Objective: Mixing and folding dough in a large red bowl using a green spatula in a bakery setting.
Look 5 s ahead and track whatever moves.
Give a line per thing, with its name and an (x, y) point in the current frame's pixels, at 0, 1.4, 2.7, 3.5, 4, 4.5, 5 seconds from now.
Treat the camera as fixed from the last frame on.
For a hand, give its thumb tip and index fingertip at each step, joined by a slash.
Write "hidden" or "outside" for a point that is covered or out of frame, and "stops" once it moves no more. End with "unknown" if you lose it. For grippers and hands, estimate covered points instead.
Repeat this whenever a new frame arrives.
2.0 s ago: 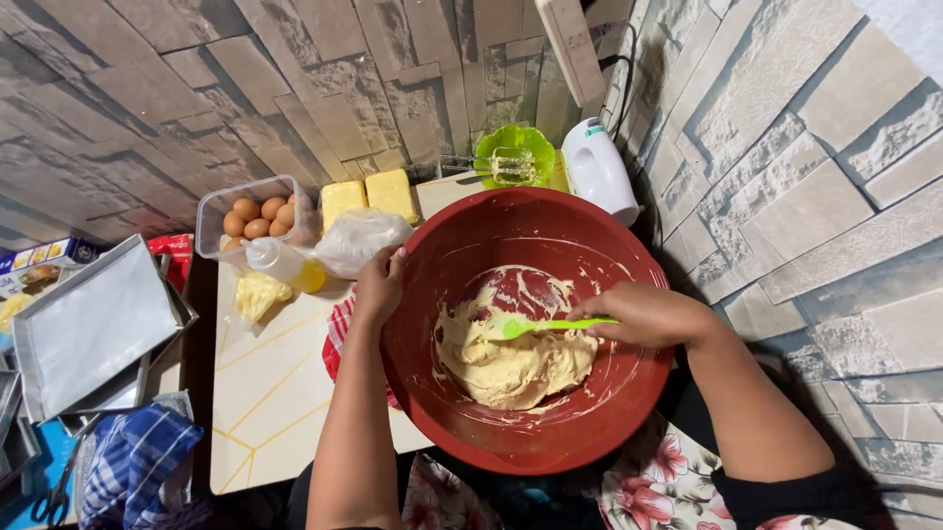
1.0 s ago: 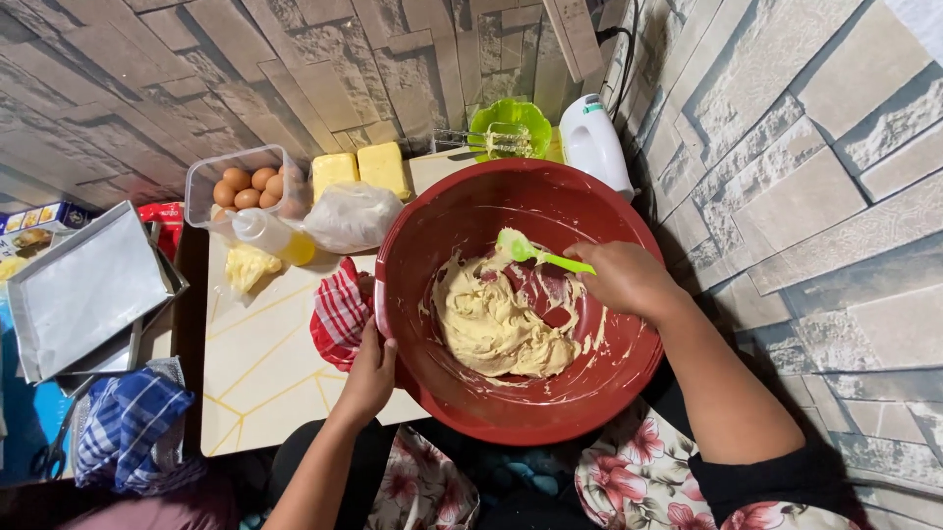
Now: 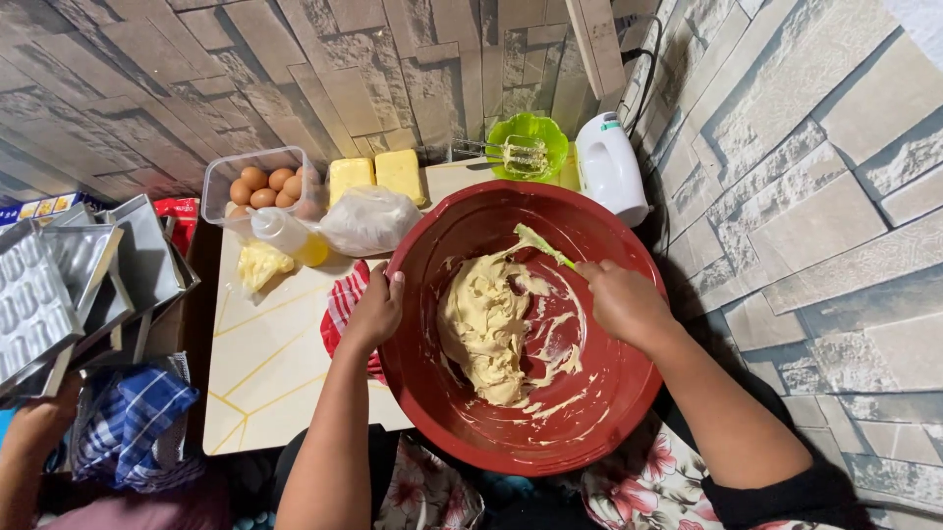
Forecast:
green spatula: (557, 255) (524, 230) (473, 274) (477, 277) (490, 251) (549, 239) (473, 282)
pale yellow dough: (486, 324) (479, 312) stops
left hand: (400, 273)/(387, 264) (385, 267)/(388, 248) (390, 258)/(398, 234) (385, 267)/(391, 243) (379, 277)/(386, 250) (384, 293)/(384, 255) (379, 286)/(382, 249)
right hand: (593, 293)/(578, 277) (573, 272)/(551, 251) (538, 306)/(505, 296) (528, 299)/(504, 295) (542, 274)/(517, 269) (594, 297)/(572, 265) (527, 314)/(500, 295)

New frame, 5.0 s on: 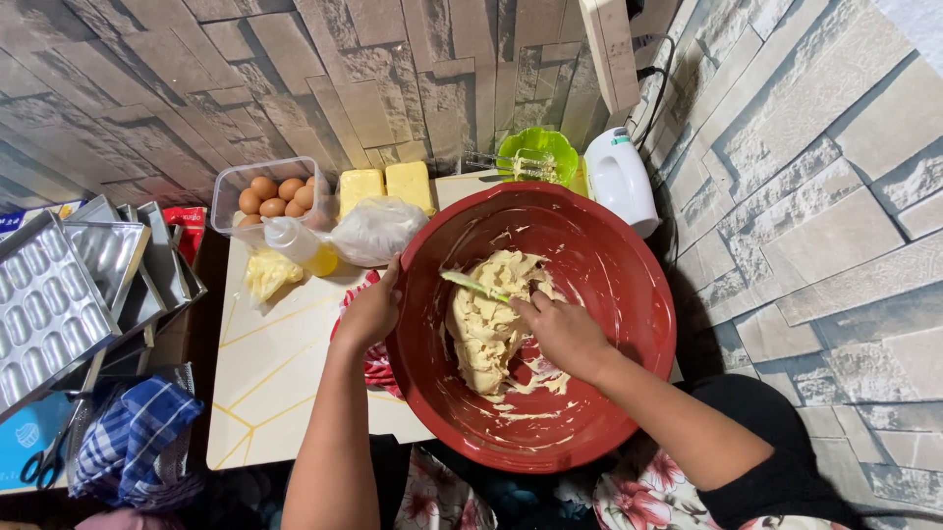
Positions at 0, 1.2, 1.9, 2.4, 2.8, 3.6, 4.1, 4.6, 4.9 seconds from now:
green spatula: (488, 293) (503, 251) (519, 263) (506, 326) (561, 390) (539, 293) (611, 285) (530, 265) (510, 295)
left hand: (396, 296)/(398, 259) (397, 277)/(404, 245) (398, 285)/(400, 276) (401, 255)/(410, 248) stops
right hand: (543, 326)/(515, 306) (548, 279)/(537, 272) (563, 283)/(547, 275) (575, 327)/(542, 328) (607, 380)/(605, 384) (584, 311)/(566, 303) (653, 311)/(633, 298) (546, 268)/(535, 266) (514, 311)/(501, 302)

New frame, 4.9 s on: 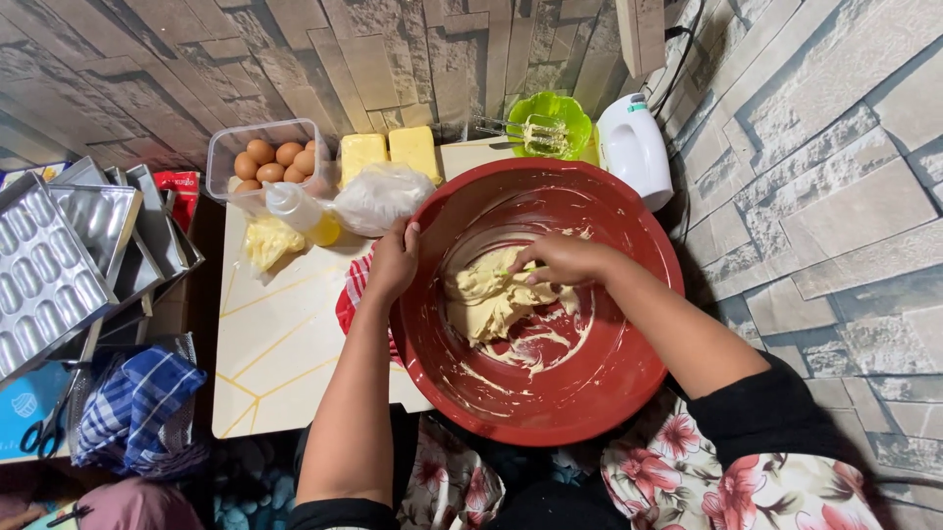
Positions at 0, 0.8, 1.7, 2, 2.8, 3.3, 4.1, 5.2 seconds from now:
large red bowl: (536, 302) (536, 301) (540, 306) (552, 309) (551, 287) (528, 280) (531, 280) (534, 292)
green spatula: (523, 266) (591, 334) (565, 311) (527, 320) (556, 265) (579, 244) (513, 285) (591, 284)
pale yellow dough: (501, 291) (505, 309) (503, 303) (500, 303) (504, 280) (494, 273) (501, 286) (507, 296)
left hand: (417, 225)/(421, 221) (415, 224)/(418, 215) (416, 229)/(421, 224) (423, 233)/(427, 224) (415, 224)/(416, 212) (392, 215)/(393, 209) (412, 220)/(406, 219) (420, 301)/(396, 278)
right hand: (527, 282)/(513, 274) (656, 350)/(657, 361) (593, 320)/(591, 337) (548, 327)/(546, 343) (575, 276)/(577, 293) (600, 256)/(605, 273) (547, 313)/(532, 303) (654, 305)/(630, 294)

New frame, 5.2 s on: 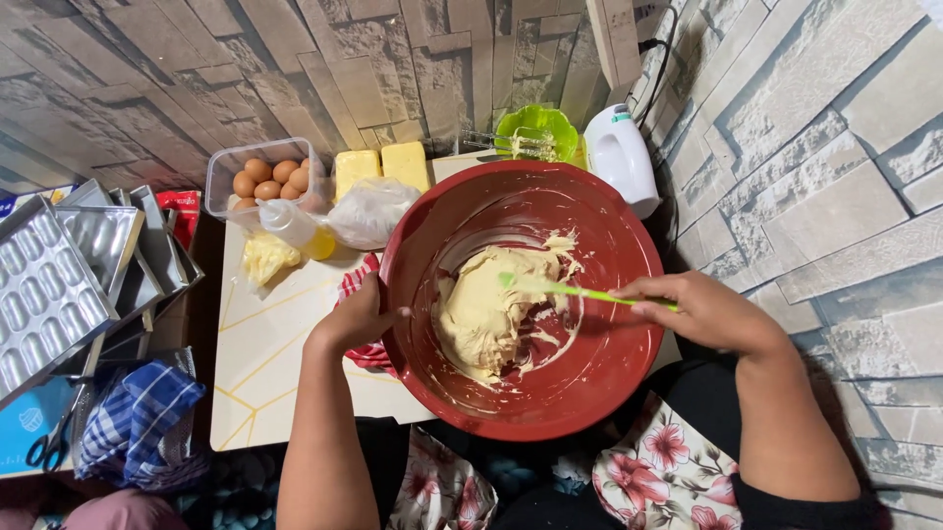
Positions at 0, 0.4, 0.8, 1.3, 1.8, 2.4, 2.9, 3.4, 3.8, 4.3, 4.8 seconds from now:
large red bowl: (522, 300) (524, 300) (525, 299) (526, 317) (514, 315) (514, 320) (520, 320) (514, 317) (525, 304) (546, 282) (534, 288)
green spatula: (575, 291) (494, 319) (512, 268) (558, 279) (531, 293) (481, 329) (498, 333) (519, 307) (531, 257) (513, 275) (502, 310)
pale yellow dough: (492, 305) (496, 301) (488, 303) (495, 305) (487, 304) (489, 299) (494, 301) (501, 302) (511, 296) (537, 271) (526, 275)
left hand: (409, 312)/(386, 290) (403, 303)/(386, 265) (397, 303)/(385, 265) (398, 282)/(388, 251) (388, 269)/(383, 263) (398, 243)/(393, 231) (430, 213)/(425, 201) (383, 323)/(370, 317) (384, 300)/(375, 278) (415, 233)/(414, 216) (420, 217)/(415, 200)
right hand: (636, 312)/(614, 301) (550, 332)/(529, 327) (559, 290)/(539, 286) (605, 311)/(586, 296) (574, 338)/(556, 318) (517, 347)/(504, 344) (552, 342)/(532, 344) (559, 312)/(543, 314) (570, 273)/(554, 271) (543, 303)/(530, 300) (543, 336)/(529, 334)

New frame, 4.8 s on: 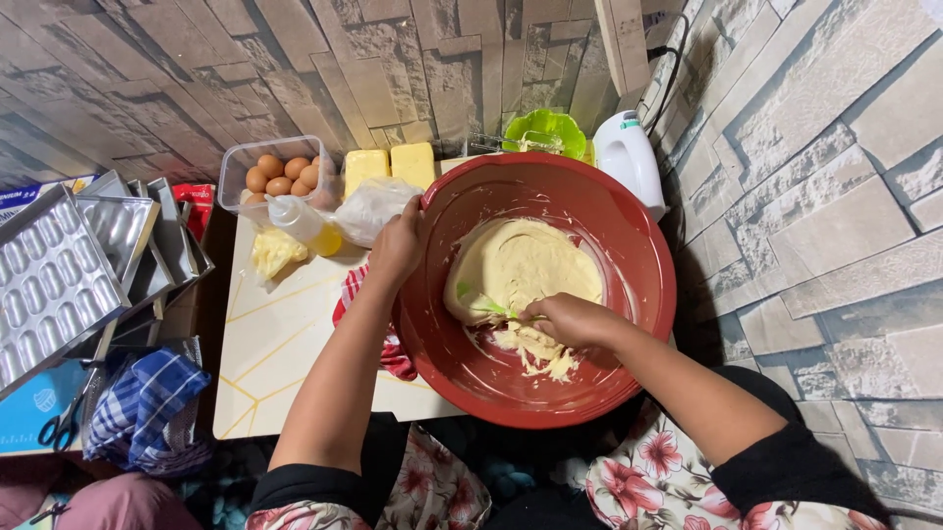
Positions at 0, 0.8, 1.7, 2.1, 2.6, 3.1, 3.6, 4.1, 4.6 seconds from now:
large red bowl: (535, 290) (521, 306) (539, 298) (533, 302) (527, 307) (526, 303) (525, 299) (527, 293) (530, 325)
green spatula: (501, 311) (515, 297) (502, 288) (492, 319) (515, 356) (557, 262) (511, 293) (487, 322) (499, 359)
pale yellow dough: (526, 277) (513, 299) (530, 296) (524, 298) (519, 306) (520, 306) (519, 304) (520, 296) (519, 324)
left hand: (423, 215)/(420, 198) (408, 273)/(374, 243) (411, 233)/(417, 225) (414, 224)/(418, 215) (413, 217)/(415, 215) (420, 354)/(379, 326) (392, 294)/(379, 270) (395, 262)/(387, 240) (425, 237)/(425, 216)
right hand: (540, 338)/(527, 335) (552, 309)/(541, 304) (533, 311)/(523, 310) (531, 336)/(521, 336) (562, 355)/(549, 356) (588, 288)/(577, 281) (547, 317)/(533, 313) (527, 342)/(513, 339) (551, 368)/(532, 367)

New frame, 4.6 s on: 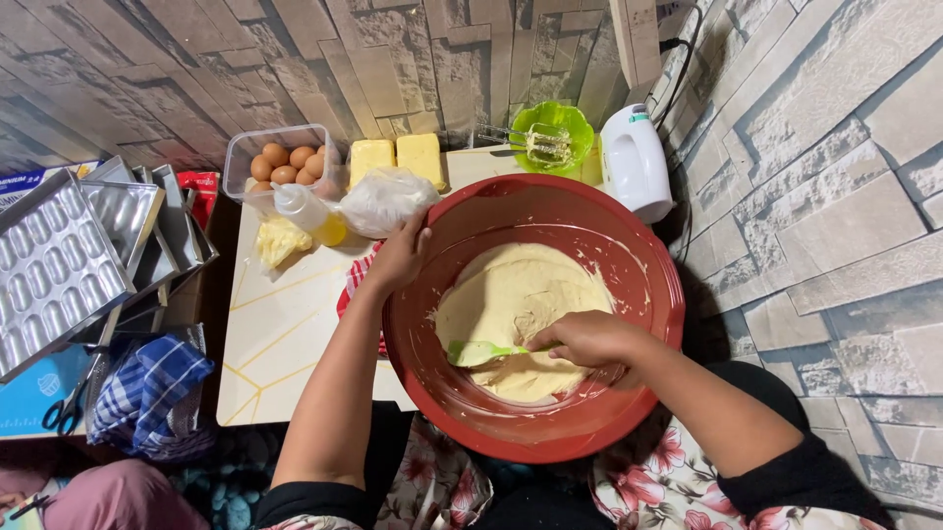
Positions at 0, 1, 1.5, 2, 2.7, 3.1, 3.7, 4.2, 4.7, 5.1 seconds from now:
large red bowl: (533, 318) (554, 302) (560, 297) (551, 309) (546, 311) (546, 309) (543, 312) (542, 313) (545, 313) (554, 310)
green spatula: (502, 350) (543, 269) (505, 306) (512, 345) (526, 341) (523, 297) (541, 259) (531, 264) (568, 269) (578, 282)
pale yellow dough: (523, 317) (536, 310) (544, 301) (537, 308) stops
left hand: (430, 228)/(430, 207) (430, 236)/(428, 224) (450, 205)/(452, 197) (456, 206)/(453, 194) (415, 249)/(415, 234) (412, 263)/(416, 235) (407, 275)/(406, 250) (405, 239)/(408, 223) (422, 220)/(432, 215) (418, 233)/(425, 226)
right hand: (555, 360)/(536, 360) (576, 283)/(557, 276) (545, 325)/(531, 321) (558, 353)/(543, 352) (583, 330)/(555, 335) (572, 299)/(558, 300) (589, 273)/(573, 270) (583, 287)/(560, 276) (603, 304)/(584, 284) (601, 315)/(599, 308)

